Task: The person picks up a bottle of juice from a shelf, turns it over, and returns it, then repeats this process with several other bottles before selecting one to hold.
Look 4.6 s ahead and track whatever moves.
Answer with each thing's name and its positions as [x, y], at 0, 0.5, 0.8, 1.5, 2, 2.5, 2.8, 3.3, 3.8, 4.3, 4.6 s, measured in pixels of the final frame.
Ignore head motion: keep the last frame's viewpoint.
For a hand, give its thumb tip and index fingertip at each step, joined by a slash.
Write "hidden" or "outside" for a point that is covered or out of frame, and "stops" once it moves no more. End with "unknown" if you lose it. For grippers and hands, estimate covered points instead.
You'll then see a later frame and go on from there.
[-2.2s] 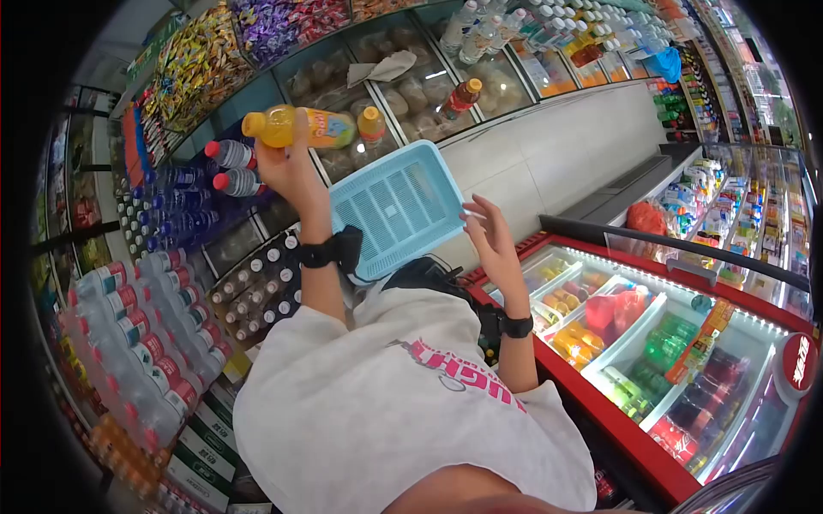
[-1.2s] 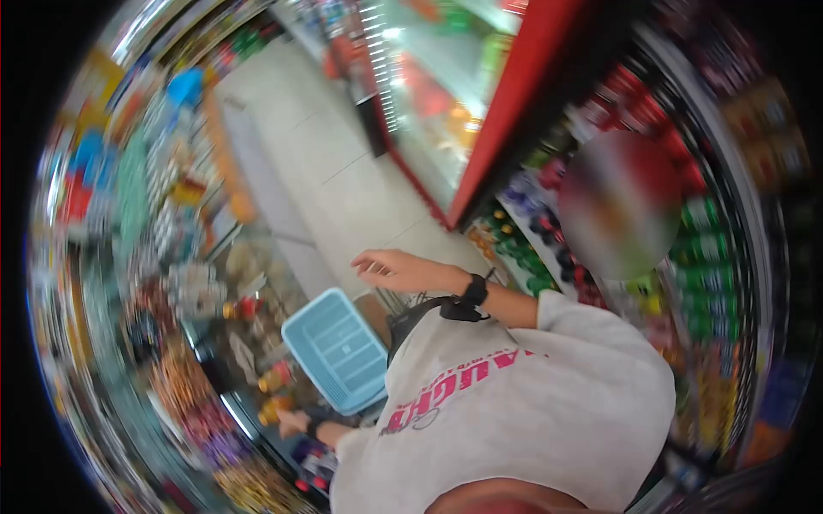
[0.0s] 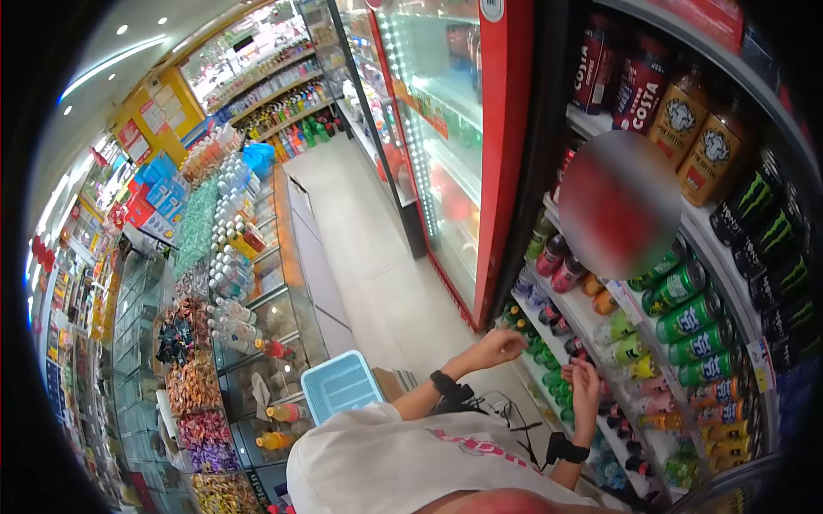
pink-label Qoo juice bottle: hidden hidden hidden hidden [672, 483] [653, 455] [632, 434] [636, 405] [663, 460] [668, 498] [666, 512]
left hand: [519, 350]/[526, 342] [573, 385]/[580, 380] [613, 448]/[624, 447] [620, 474]/[628, 476] [624, 466]/[631, 466] [617, 482]/[646, 434] [595, 464]/[609, 441] [604, 441]/[615, 400] [628, 476]/[634, 465] [636, 509]/[636, 499] outside/[632, 511]
right hand: [577, 366]/[572, 361] [628, 425]/[627, 415] [660, 464]/[663, 460] [693, 441]/[703, 444] [672, 475]/[684, 479] [667, 453]/[677, 439] [654, 433]/[649, 403] [665, 389]/[660, 376] [696, 453]/[689, 436] [699, 496]/[696, 484] [695, 509]/[694, 500]

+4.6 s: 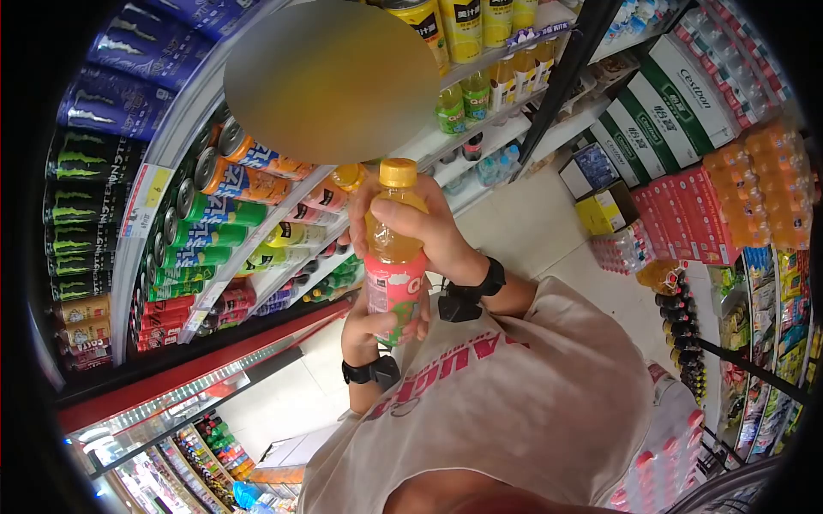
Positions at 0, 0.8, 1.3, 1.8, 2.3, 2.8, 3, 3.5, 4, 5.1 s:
pink-label Qoo juice bottle: [396, 254] [310, 331] [255, 406] [246, 436] [216, 439] [234, 449] [251, 475] outside outside [426, 504]
left hand: [388, 323]/[421, 278] [329, 384]/[357, 332] [278, 445]/[280, 409] [268, 467]/[267, 433] [243, 433]/[239, 423] [237, 441]/[239, 463] [245, 461]/[253, 467] outside outside [422, 504]/[434, 505]
right hand: [377, 208]/[360, 215] [270, 317]/[263, 314] [209, 421]/[211, 420] [208, 451]/[215, 451] [198, 433]/[204, 427] [260, 442]/[248, 436] [281, 457]/[266, 457] [305, 497]/[295, 504] outside [311, 485]/[316, 484]

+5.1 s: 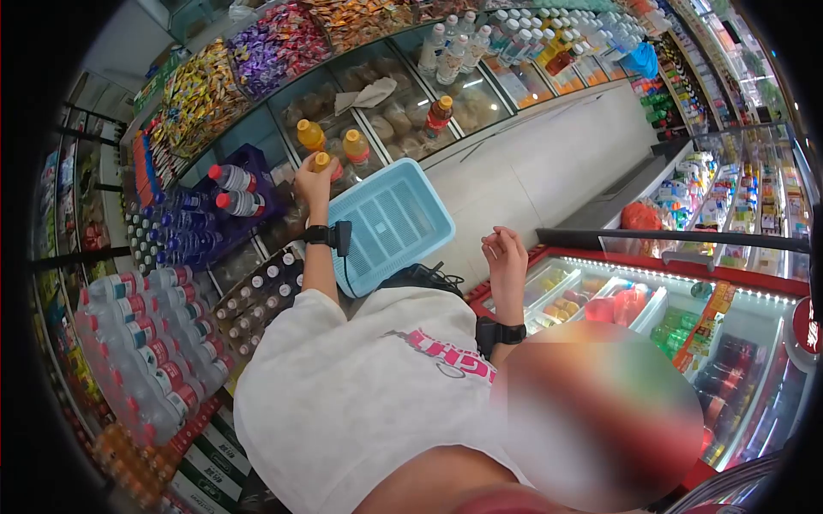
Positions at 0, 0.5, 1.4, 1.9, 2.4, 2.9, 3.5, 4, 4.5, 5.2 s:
red-label Qoo apple juice bottle: hidden hidden hidden hidden hidden hidden outside outside outside [489, 477]
left hand: [334, 159]/[319, 154] [339, 158]/[322, 148] [521, 402]/[540, 392] [443, 475]/[445, 486] [403, 493]/[396, 502] [372, 504]/[375, 504] [362, 509]/[366, 507] outside outside [481, 490]/[493, 473]
right hand: [506, 234]/[498, 231] [518, 272]/[511, 267] [463, 506]/[465, 500] outside/[421, 512] outside outside outside outside outside outside/[451, 502]

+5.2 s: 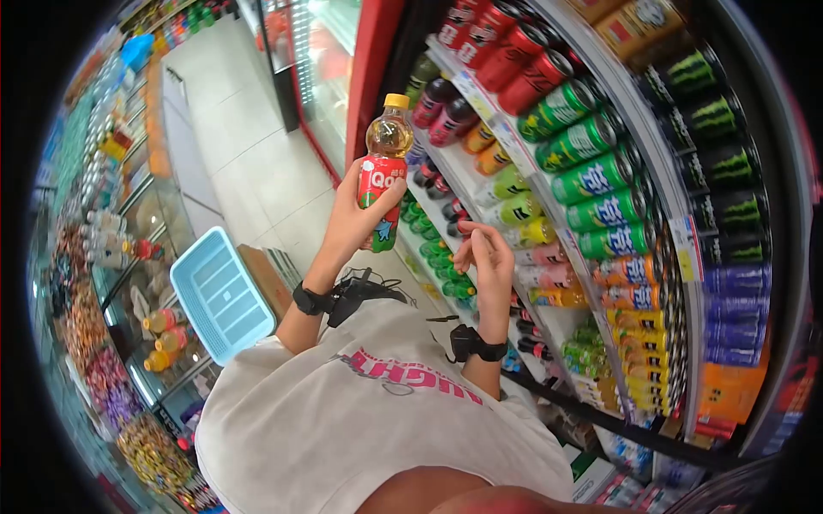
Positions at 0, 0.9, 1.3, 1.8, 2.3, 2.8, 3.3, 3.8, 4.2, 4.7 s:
red-label Qoo apple juice bottle: [385, 173] [491, 195] [470, 206] [502, 231] [586, 320] [596, 309] [408, 250] [143, 220] [132, 233] [123, 282]
left hand: [403, 183]/[391, 167] [464, 234]/[441, 185] [419, 218]/[449, 231] [410, 190]/[457, 250] [471, 238]/[506, 318] [517, 323]/[507, 250] [445, 243]/[403, 175] [170, 202]/[148, 188] [146, 223]/[136, 224] [125, 266]/[117, 281]
right hand: [478, 229]/[462, 224] [454, 184]/[485, 158] [478, 178]/[468, 156] [510, 195]/[500, 175] [583, 276]/[573, 256] [591, 251]/[590, 227] [388, 246]/[398, 208] [218, 228]/[216, 185] [179, 225]/[187, 202] [196, 185]/[196, 187]

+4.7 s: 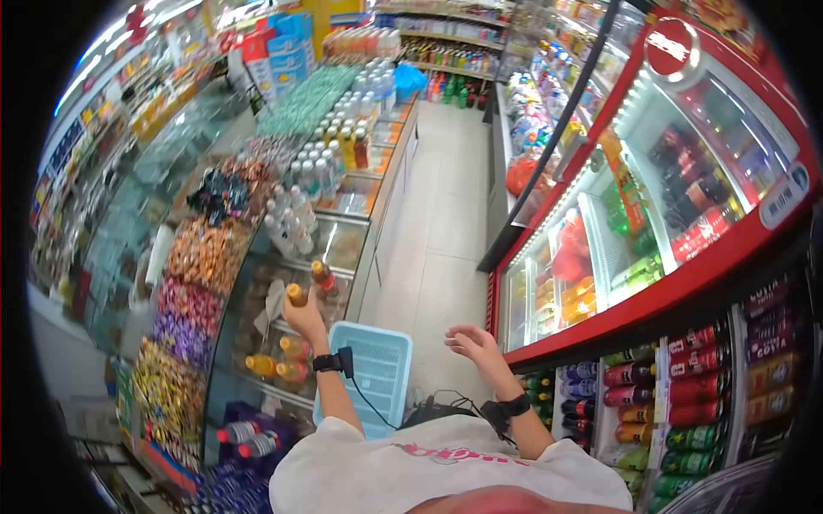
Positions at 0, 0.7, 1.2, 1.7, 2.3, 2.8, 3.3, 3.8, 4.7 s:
red-label Qoo apple juice bottle: [300, 301] [306, 302] [310, 302] [380, 380] hidden hidden hidden hidden hidden
left hand: [311, 289]/[291, 287] [308, 293]/[291, 289] [325, 294]/[285, 304] [470, 348]/[487, 344] [612, 478]/[604, 479] outside outside outside outside
right hand: [459, 335]/[452, 330] [494, 349]/[487, 347] [547, 388]/[539, 383] [590, 457]/[582, 451] outside outside outside outside outside

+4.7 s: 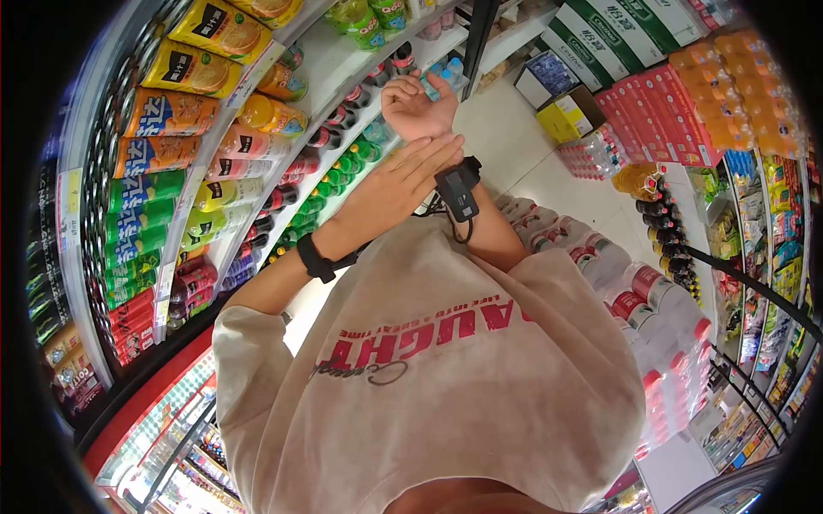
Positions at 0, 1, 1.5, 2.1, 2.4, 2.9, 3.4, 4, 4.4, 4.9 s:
pink-label Qoo juice bottle: hidden hidden hidden hidden hidden hidden [303, 49] [303, 130] [215, 307] [205, 376]
left hand: [426, 186]/[436, 160] [203, 140]/[200, 115] [243, 142]/[244, 120] [266, 156]/[274, 161] [261, 187]/[270, 190] [253, 214]/[259, 215] [244, 218]/[253, 219] [273, 241]/[248, 206] [260, 331]/[240, 292] [245, 390]/[235, 361]
right hand: [432, 71]/[422, 76] [301, 252]/[268, 210] [327, 270]/[284, 236] [330, 116]/[330, 106] [292, 57]/[295, 41] [270, 50]/[263, 34] [293, 60]/[298, 29] [277, 158]/[284, 107] [190, 323]/[184, 303] [187, 391]/[183, 377]

